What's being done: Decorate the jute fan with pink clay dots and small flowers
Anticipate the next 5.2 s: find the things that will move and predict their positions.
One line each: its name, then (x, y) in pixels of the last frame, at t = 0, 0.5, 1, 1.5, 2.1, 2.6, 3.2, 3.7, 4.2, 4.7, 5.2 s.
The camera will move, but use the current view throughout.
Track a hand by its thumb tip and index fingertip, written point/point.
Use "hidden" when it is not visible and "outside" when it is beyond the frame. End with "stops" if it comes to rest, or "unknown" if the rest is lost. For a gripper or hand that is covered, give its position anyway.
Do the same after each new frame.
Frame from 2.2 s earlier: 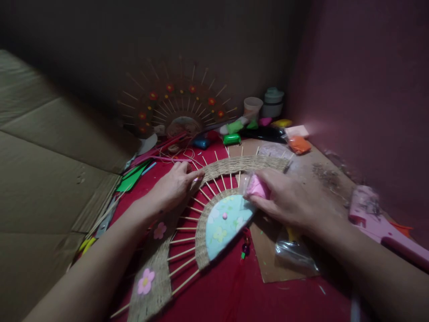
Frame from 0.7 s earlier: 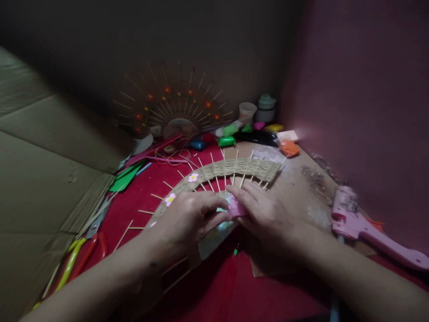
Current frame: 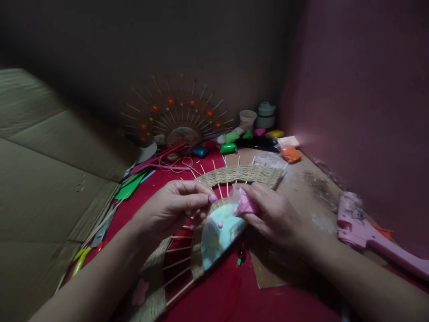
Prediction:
plastic bag of pink clay: (245, 203) (245, 203) (240, 213) (239, 217) (244, 207) (244, 206) (244, 206) (245, 206) (243, 208) (241, 215) (244, 208)
small pink clay ball: (213, 199) (216, 202) hidden hidden (211, 197) (209, 189) (204, 188) (203, 184) (220, 205) (216, 205) (212, 204)
left hand: (211, 198)/(211, 202) (217, 201)/(214, 190) (227, 217)/(234, 212) (226, 223)/(223, 230) (215, 192)/(210, 196) (212, 190)/(210, 188) (207, 185)/(206, 186) (205, 184)/(209, 181) (225, 209)/(226, 208) (234, 219)/(240, 218) (216, 208)/(211, 210)
right hand: (245, 207)/(235, 192) (244, 207)/(236, 191) (239, 218)/(231, 197) (236, 217)/(230, 202) (245, 211)/(237, 193) (246, 210)/(237, 193) (245, 209)/(237, 193) (245, 208)/(237, 192) (244, 212)/(236, 194) (238, 218)/(231, 199) (243, 213)/(235, 197)

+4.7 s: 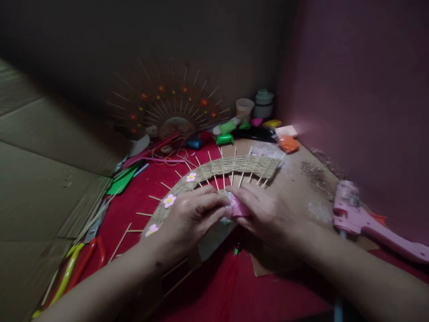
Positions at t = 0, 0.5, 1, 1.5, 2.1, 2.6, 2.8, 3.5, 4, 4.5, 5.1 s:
plastic bag of pink clay: (237, 206) (240, 199) (240, 199) (240, 199) (250, 183) (251, 182) (251, 182) (253, 179) (252, 181) (252, 182) (240, 200)
small pink clay ball: (211, 196) (206, 196) (208, 191) (208, 185) (203, 179) (200, 177) (194, 178) hidden hidden hidden hidden
left hand: (230, 210)/(236, 209) (210, 200)/(205, 202) (212, 192)/(208, 194) (211, 186)/(213, 180) (206, 184)/(211, 186) (203, 176)/(208, 187) (198, 178)/(195, 179) (217, 202)/(218, 202) (220, 209)/(228, 208) (219, 207)/(229, 202) (222, 204)/(226, 199)
right hand: (234, 209)/(227, 190) (239, 204)/(231, 188) (241, 202)/(233, 185) (240, 203)/(232, 187) (247, 188)/(242, 171) (247, 187)/(242, 169) (248, 188)/(243, 169) (247, 186)/(246, 172) (246, 187)/(242, 170) (247, 188)/(241, 171) (236, 208)/(228, 187)

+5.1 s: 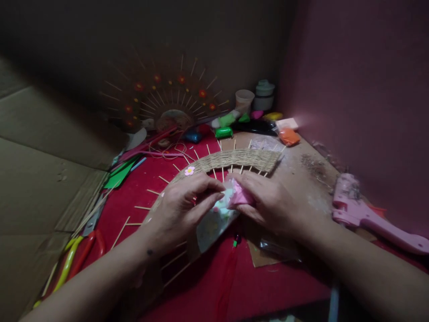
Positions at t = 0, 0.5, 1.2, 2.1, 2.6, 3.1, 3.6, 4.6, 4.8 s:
plastic bag of pink clay: (239, 193) (238, 198) (240, 190) (238, 192) (237, 195) (240, 192) (240, 192) (245, 186) (246, 182)
small pink clay ball: hidden hidden (217, 191) (221, 188) (215, 185) (207, 181) (198, 173) (199, 167) (191, 166)
left hand: (221, 198)/(225, 192) (227, 207)/(231, 209) (218, 193)/(212, 198) (225, 198)/(224, 193) (228, 200)/(222, 202) (205, 173)/(207, 185) (205, 179)/(200, 171) (202, 169)/(203, 171) (190, 162)/(191, 176)
right hand: (235, 202)/(227, 181) (234, 201)/(226, 182) (237, 196)/(231, 177) (236, 198)/(230, 179) (235, 202)/(228, 184) (238, 196)/(229, 178) (238, 197)/(230, 181) (240, 193)/(235, 175) (242, 189)/(238, 170)

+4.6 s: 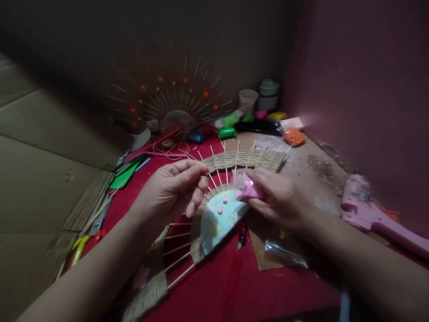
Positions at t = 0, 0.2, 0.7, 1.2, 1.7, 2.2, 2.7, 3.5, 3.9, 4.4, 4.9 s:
plastic bag of pink clay: (249, 187) (251, 183) (253, 179) (256, 177) (258, 175) (260, 172) (257, 173) (253, 177) (244, 193) (242, 200) (248, 189)
small pink clay ball: (204, 168) (195, 167) (204, 175) (212, 183) (222, 191) hidden hidden (231, 204) stops
left hand: (207, 169)/(208, 172) (195, 163)/(195, 176) (199, 173)/(200, 171) (216, 186)/(223, 183) (221, 195)/(230, 193) (225, 203)/(234, 197) (232, 206)/(239, 205) (222, 194)/(229, 189) (228, 199)/(234, 191) (237, 206)/(240, 196) (220, 191)/(216, 195)
right hand: (244, 194)/(240, 175) (247, 190)/(243, 170) (248, 186)/(245, 169) (252, 183)/(247, 164) (252, 181)/(247, 164) (252, 179)/(249, 162) (250, 180)/(249, 163) (248, 184)/(245, 169) (238, 200)/(235, 178) (240, 202)/(232, 183) (244, 194)/(238, 178)

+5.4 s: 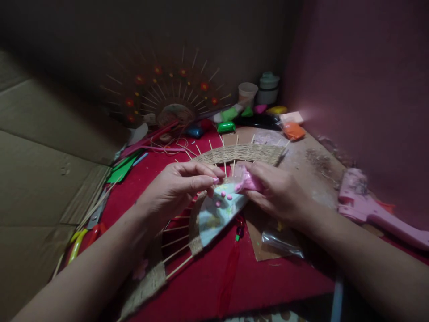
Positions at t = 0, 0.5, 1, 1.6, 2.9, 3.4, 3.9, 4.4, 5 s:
small pink clay ball: (216, 181) (212, 174) (206, 168) (201, 170) (211, 182) (220, 196) (224, 201) (227, 204) hidden
left hand: (217, 182)/(214, 182) (215, 174)/(220, 171) (210, 167)/(210, 181) (207, 171)/(201, 177) (213, 181)/(216, 192) (220, 196)/(217, 198) (225, 204)/(225, 201) (225, 209)/(228, 203) (224, 206)/(219, 207)

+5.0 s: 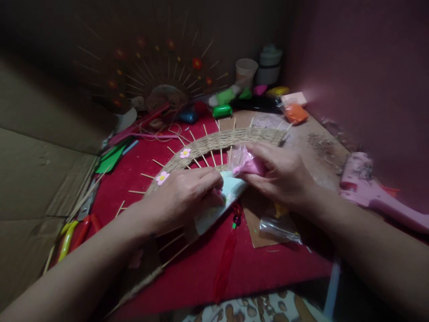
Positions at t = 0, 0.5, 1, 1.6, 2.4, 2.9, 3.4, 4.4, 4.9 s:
plastic bag of pink clay: (246, 162) (246, 162) (246, 162) (247, 163) (236, 176) (237, 179) (242, 172) (246, 163) (268, 154)
small pink clay ball: hidden hidden hidden hidden hidden hidden (211, 163) (198, 150) (182, 146)
left hand: (219, 195)/(214, 196) (218, 195)/(218, 196) (215, 194)/(213, 197) (215, 189)/(211, 191) (225, 186)/(230, 180) (227, 190)/(230, 191) (212, 164)/(203, 175) (201, 152)/(202, 158) (191, 145)/(197, 145)
right hand: (241, 168)/(235, 151) (241, 170)/(234, 152) (241, 169)/(236, 152) (240, 170)/(237, 154) (236, 184)/(226, 162) (234, 188)/(224, 168) (242, 179)/(229, 163) (248, 172)/(234, 153) (256, 163)/(263, 146)

